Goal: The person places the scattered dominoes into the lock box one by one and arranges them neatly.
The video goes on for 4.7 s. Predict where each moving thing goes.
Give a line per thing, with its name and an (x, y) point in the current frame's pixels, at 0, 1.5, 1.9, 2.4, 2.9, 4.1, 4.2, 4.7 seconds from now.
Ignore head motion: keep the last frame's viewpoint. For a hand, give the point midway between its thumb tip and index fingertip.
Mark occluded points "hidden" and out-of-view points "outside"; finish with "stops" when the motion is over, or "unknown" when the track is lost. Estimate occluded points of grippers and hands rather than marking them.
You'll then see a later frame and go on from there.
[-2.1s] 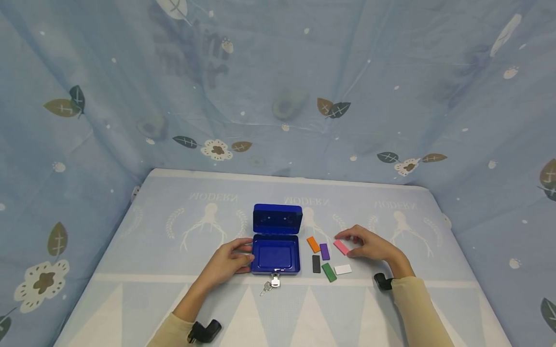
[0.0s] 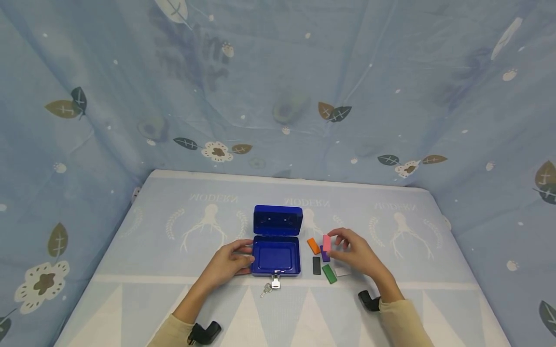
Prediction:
pink domino: (327, 243) (291, 251) (281, 251) (268, 251) (261, 253) stops
right hand: (326, 246) (289, 254) (279, 254) (265, 253) (258, 255) (256, 257) (258, 256) (268, 254)

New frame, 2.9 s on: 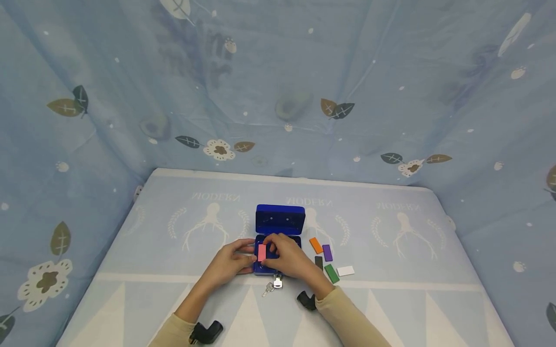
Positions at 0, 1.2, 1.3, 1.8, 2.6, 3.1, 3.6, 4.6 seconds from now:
right hand: (260, 255) (258, 256) (260, 256) (270, 254) (293, 253) (310, 254) (318, 259) (318, 267)

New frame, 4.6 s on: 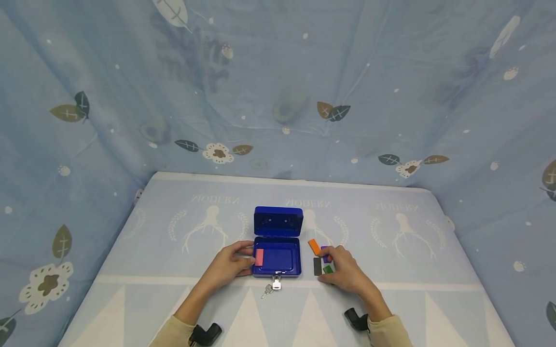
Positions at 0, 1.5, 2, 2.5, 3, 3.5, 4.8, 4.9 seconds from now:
black domino: (317, 266) (312, 258) (302, 255) (290, 253) (277, 252) (268, 253) stops
right hand: (317, 268) (312, 262) (302, 257) (289, 256) (276, 254) (267, 255) stops

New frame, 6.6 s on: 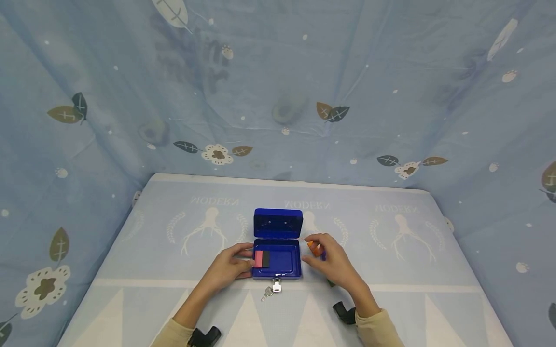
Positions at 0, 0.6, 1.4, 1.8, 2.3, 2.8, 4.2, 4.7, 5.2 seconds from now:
orange domino: (313, 249) (313, 249) (313, 249) (314, 249) (314, 249) (314, 248) (303, 249) (290, 253) (280, 254)
right hand: (302, 250) (309, 248) (314, 249) (313, 250) (312, 250) (312, 249) (302, 253) (289, 256) (279, 258)

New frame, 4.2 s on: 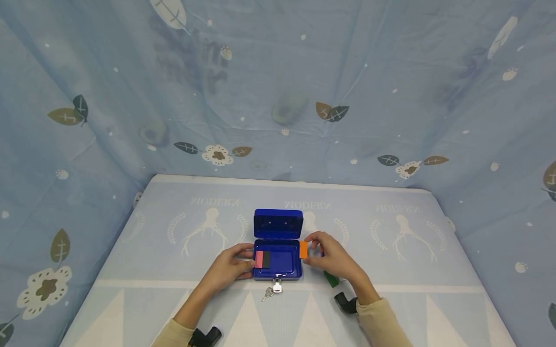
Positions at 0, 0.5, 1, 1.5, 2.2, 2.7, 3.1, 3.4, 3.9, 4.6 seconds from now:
orange domino: (303, 250) (290, 253) (281, 255) (274, 258) stops
right hand: (302, 253) (289, 256) (279, 258) (273, 261) (272, 261) (272, 260) (278, 256) (284, 254) (294, 253) (316, 260)

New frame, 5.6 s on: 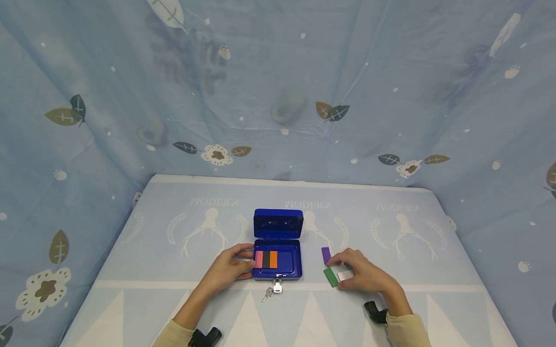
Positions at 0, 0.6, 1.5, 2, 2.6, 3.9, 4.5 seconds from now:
green domino: (331, 278) (330, 276) (322, 273) (313, 266) (299, 261) (282, 259) (280, 259)
right hand: (331, 278) (331, 278) (322, 274) (313, 269) (298, 264) (281, 262) (279, 262)

